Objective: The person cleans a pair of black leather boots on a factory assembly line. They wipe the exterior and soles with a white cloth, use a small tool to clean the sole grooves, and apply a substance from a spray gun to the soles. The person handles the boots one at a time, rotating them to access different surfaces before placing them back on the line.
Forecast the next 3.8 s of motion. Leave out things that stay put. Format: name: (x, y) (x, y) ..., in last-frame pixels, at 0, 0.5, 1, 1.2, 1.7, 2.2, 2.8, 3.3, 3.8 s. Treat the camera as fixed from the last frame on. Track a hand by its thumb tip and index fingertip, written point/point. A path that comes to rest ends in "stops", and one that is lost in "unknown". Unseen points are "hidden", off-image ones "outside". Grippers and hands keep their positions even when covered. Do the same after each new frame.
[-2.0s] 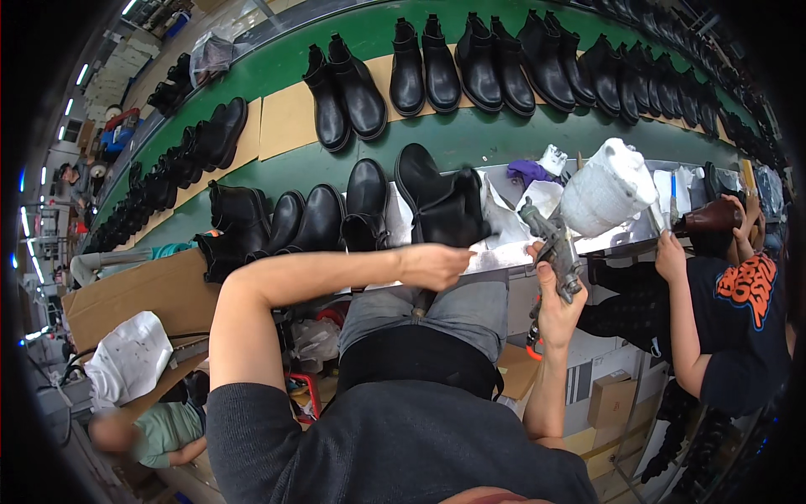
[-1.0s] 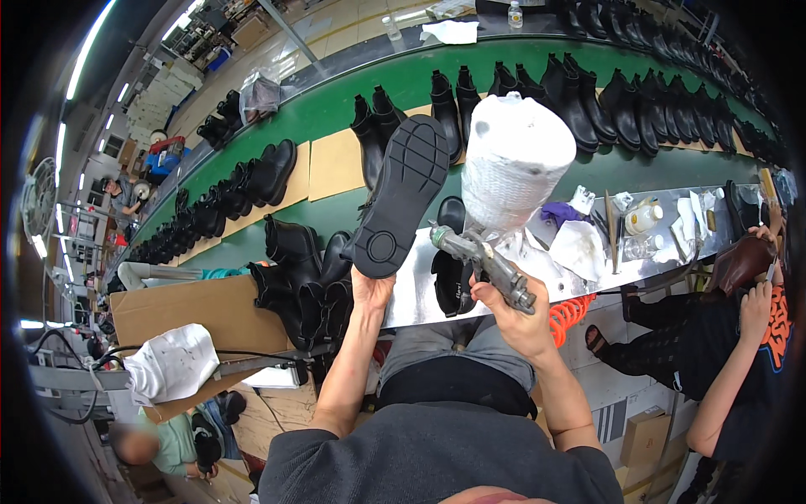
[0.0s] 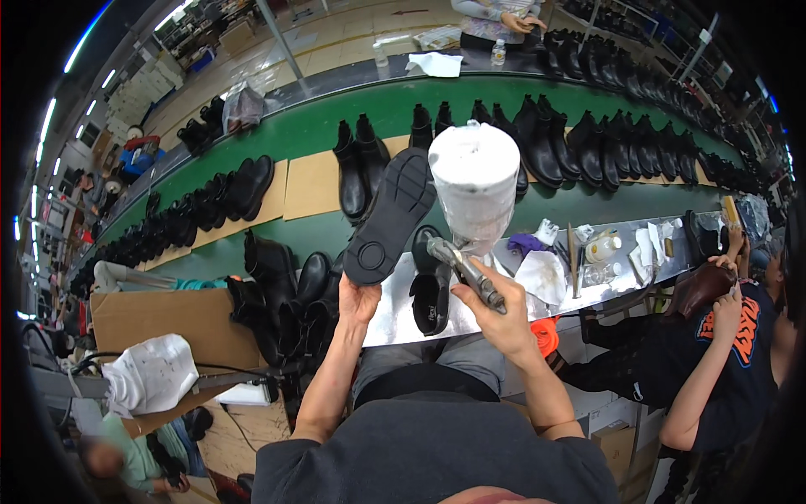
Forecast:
spray gun with white cup: (471, 220) (499, 200) (517, 195) (519, 193) (668, 236) (643, 240) (635, 233) stops
black leather ankle boot: (388, 217) (387, 236) (390, 238) (392, 238) (360, 269) (389, 275) (385, 280) (363, 279) (378, 251)
black leather ankle boot: (429, 282) (429, 282) (429, 282) (429, 282) (429, 282) (429, 282) (429, 282) (453, 283) (491, 262)
left hand: (352, 259)/(365, 246) (343, 273)/(363, 259) (339, 274)/(360, 259) (339, 274)/(359, 260) (347, 303)/(342, 300) (384, 331)/(373, 313) (391, 327)/(370, 309) (351, 304)/(354, 298) (348, 304)/(364, 293)
right hand: (454, 291)/(461, 262) (477, 263)/(478, 248) (491, 256)/(496, 231) (499, 252)/(505, 233) (648, 260)/(650, 260) (633, 257)/(639, 254) (626, 262)/(637, 257) (484, 291)/(475, 272) (501, 300)/(491, 287)

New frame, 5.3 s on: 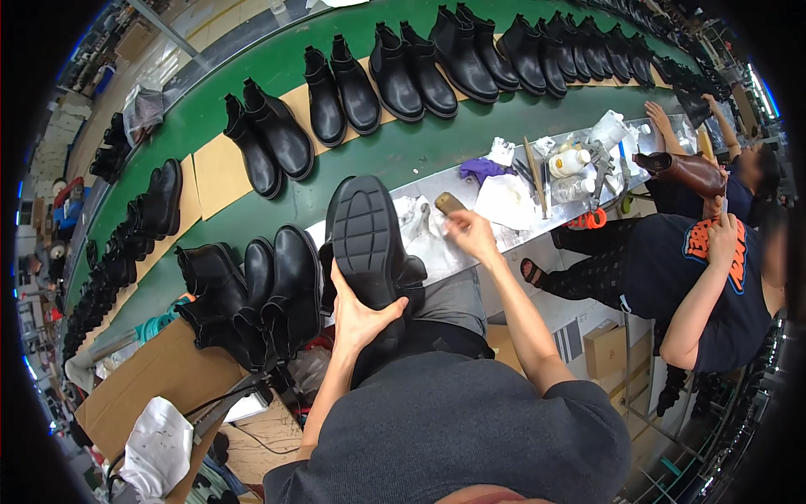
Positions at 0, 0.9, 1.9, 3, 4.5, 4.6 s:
black leather ankle boot: (334, 227) (334, 227) (334, 227) (172, 174) (177, 190) (177, 190)
black leather ankle boot: (371, 249) (425, 231) (403, 240) (220, 162) (198, 171) (198, 171)
black leather ankle boot: (281, 130) (281, 130) (281, 130) (281, 130) (339, 233) (342, 236)
black leather ankle boot: (253, 149) (253, 149) (253, 149) hidden (370, 211) (379, 230)
left hand: (405, 303)/(336, 252) (426, 312)/(381, 261) (383, 277)/(395, 277) (200, 221)/(190, 214) (330, 253)/(336, 250) (354, 273)/(358, 273)
right hand: (451, 226)/(458, 214) (368, 248)/(369, 194) (480, 204)/(474, 191) (412, 232)/(411, 228) (388, 208)/(386, 188) (381, 213)/(378, 192)

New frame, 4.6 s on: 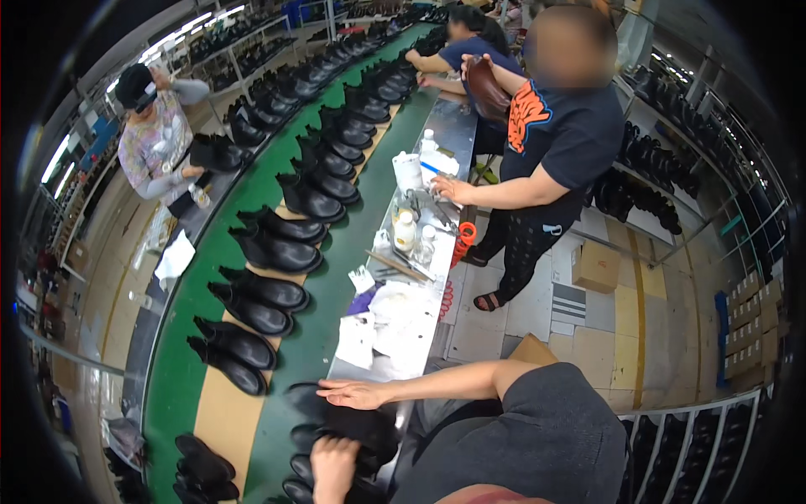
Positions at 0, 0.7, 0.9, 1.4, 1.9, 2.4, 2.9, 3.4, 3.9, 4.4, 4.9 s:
black leather ankle boot: (321, 438) (361, 443) (368, 416) (342, 438) (322, 451) (352, 461) (343, 441) (324, 435) (291, 418) (353, 441) (348, 444)
black leather ankle boot: (340, 413) (368, 416) (326, 401) (356, 414) (345, 440) (378, 403) (357, 405) (339, 397) (299, 392) (365, 412) (364, 415)
left hand: (352, 452)/(355, 449) (330, 480)/(356, 456) (307, 476)/(332, 444) (331, 462)/(335, 441) (342, 466)/(348, 441) (353, 470)/(355, 446) (349, 458)/(323, 452) (319, 453)/(325, 439) (295, 445)/(312, 434) (360, 458)/(366, 450) (395, 482)/(358, 464)
right hand: (332, 400)/(319, 389) (371, 394)/(380, 401) (378, 387)/(377, 412) (378, 377)/(372, 384) (356, 396)/(349, 396) (379, 382)/(378, 410) (359, 379)/(359, 362) (350, 366)/(343, 375) (320, 367)/(322, 380) (385, 404)/(378, 390) (419, 258)/(415, 255)

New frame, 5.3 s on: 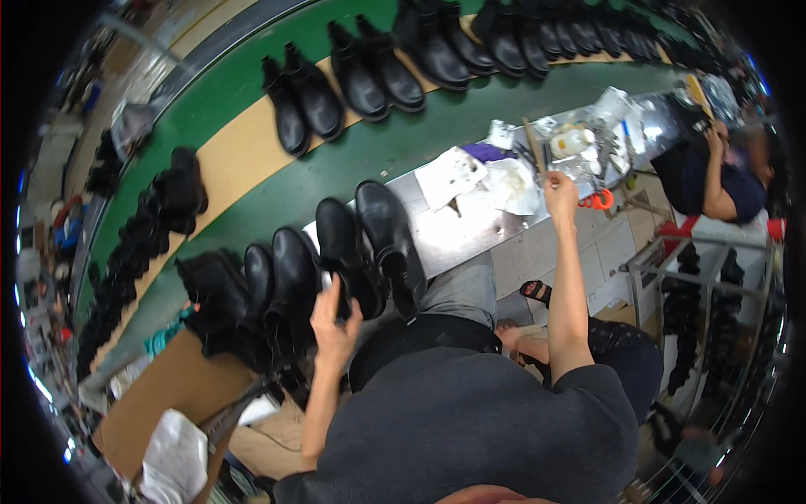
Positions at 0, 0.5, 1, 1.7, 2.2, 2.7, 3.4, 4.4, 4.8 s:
black leather ankle boot: (346, 256) (323, 279) (305, 274) (330, 237) (333, 243) (340, 242) (337, 244) (314, 255) (314, 255)
black leather ankle boot: (390, 243) (390, 243) (390, 243) (390, 243) (390, 243) (390, 243) (390, 243) (395, 241) (378, 213)
touch-up pen: hidden hidden (503, 177) (369, 245) (363, 247) (376, 235) (378, 234) (560, 204) (446, 218)
left hand: (356, 303)/(336, 278) (298, 268)/(295, 266) (277, 249)/(266, 227) (304, 201)/(297, 183) (312, 201)/(301, 183) (324, 198)/(312, 180) (325, 198)/(314, 182) (400, 247)/(390, 245) (355, 159)/(355, 171)
right hand: (548, 180)/(549, 175) (513, 192)/(522, 183) (496, 194)/(499, 188) (351, 265)/(346, 251) (345, 268)/(343, 255) (358, 257)/(357, 248) (359, 259)/(360, 251) (526, 199)/(527, 192) (424, 231)/(422, 220)

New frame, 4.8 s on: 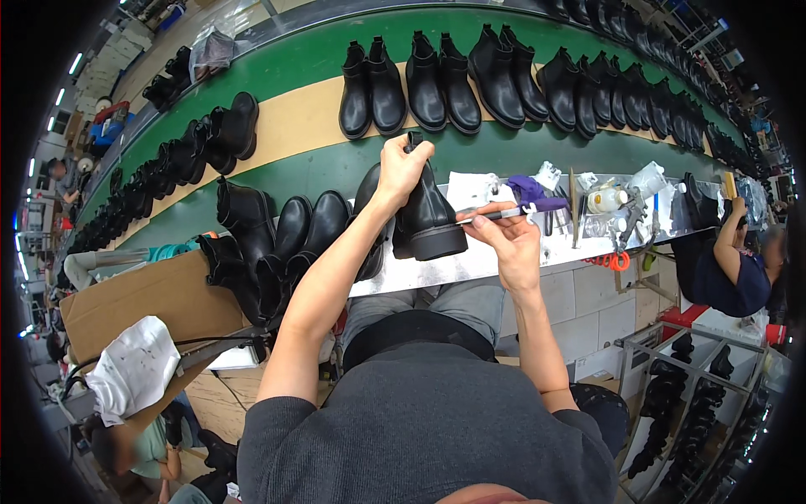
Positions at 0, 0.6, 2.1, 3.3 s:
black leather ankle boot: (368, 214) (368, 214) (378, 243) (384, 274)
black leather ankle boot: (426, 205) (433, 212) (471, 242) (413, 247)
left hand: (429, 147)/(425, 157) (445, 150)/(441, 158) (399, 206)/(389, 174) (399, 172)/(394, 169)
right hand: (477, 219)/(477, 211) (461, 232)/(464, 225) (439, 203)/(439, 188) (481, 210)/(477, 200)

